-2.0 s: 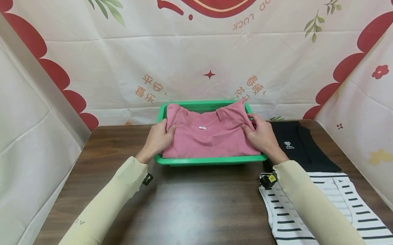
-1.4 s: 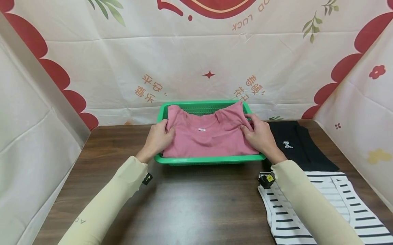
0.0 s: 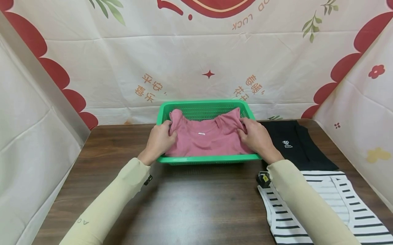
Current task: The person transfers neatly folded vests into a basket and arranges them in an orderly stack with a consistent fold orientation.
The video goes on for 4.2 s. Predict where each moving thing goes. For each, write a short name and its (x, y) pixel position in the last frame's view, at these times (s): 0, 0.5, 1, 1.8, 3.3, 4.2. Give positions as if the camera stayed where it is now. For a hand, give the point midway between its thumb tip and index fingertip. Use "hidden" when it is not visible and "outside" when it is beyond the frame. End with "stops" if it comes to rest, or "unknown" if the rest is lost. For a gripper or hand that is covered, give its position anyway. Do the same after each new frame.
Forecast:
left hand: (179, 127) (180, 128) (181, 138) (183, 139) (199, 139) (221, 157)
right hand: (244, 125) (246, 123) (246, 128) (246, 126) (268, 136) (290, 148)

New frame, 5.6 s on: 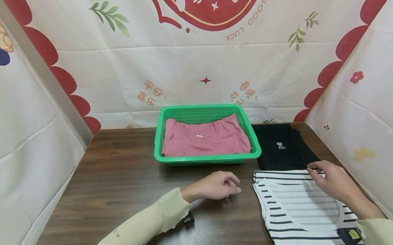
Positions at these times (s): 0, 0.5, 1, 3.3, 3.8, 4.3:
folded white vest with black stripes: (308, 206) (308, 206) (308, 206) (307, 202) (305, 203) (299, 205)
left hand: (247, 187) (254, 189) (263, 193) (282, 196) (277, 196) (273, 191)
right hand: (314, 169) (321, 174) (335, 178) unknown

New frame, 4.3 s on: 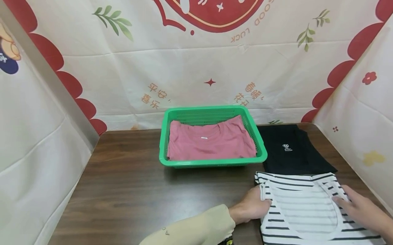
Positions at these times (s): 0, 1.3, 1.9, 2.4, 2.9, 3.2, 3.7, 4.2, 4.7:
folded white vest with black stripes: (306, 211) (300, 208) (294, 195) (275, 180) (260, 172) (251, 164) (237, 156) (226, 148) (220, 144)
left hand: (279, 196) (275, 190) (268, 172) (241, 149) (224, 143) (214, 138) (203, 134) (192, 129) (186, 123)
right hand: (339, 191) (333, 184) (333, 176) (317, 162) (304, 152) (295, 147) (280, 136) (267, 127) (260, 122)

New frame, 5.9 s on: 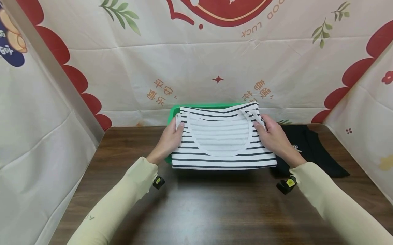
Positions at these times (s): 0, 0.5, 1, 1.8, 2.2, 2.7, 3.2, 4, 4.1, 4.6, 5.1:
right hand: (260, 119) (259, 117) (257, 116) (254, 115) (254, 115) (251, 118) (250, 120) stops

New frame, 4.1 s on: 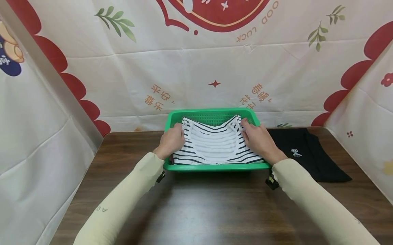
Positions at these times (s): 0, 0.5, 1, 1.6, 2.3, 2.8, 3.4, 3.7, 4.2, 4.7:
left hand: (189, 129) (188, 130) (187, 131) (189, 140) (194, 147) (206, 151) (230, 165) (244, 174) (262, 188) (272, 187)
right hand: (247, 127) (248, 126) (248, 127) (248, 127) (252, 130) (261, 133) (280, 134) (290, 138) (308, 145) (320, 149)

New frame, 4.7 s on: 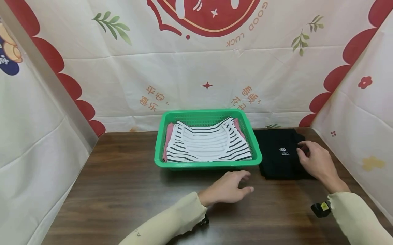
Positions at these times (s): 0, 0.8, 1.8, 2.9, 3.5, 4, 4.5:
folded black vest with white logo: (288, 154) (288, 154) (288, 154) (292, 157) (296, 169) (297, 171) (294, 173)
left hand: (259, 182) (268, 173) (271, 169) (275, 172) (273, 174) (271, 174) (269, 174)
right hand: (305, 147) (314, 151) (315, 153) (318, 157) (318, 168) unknown

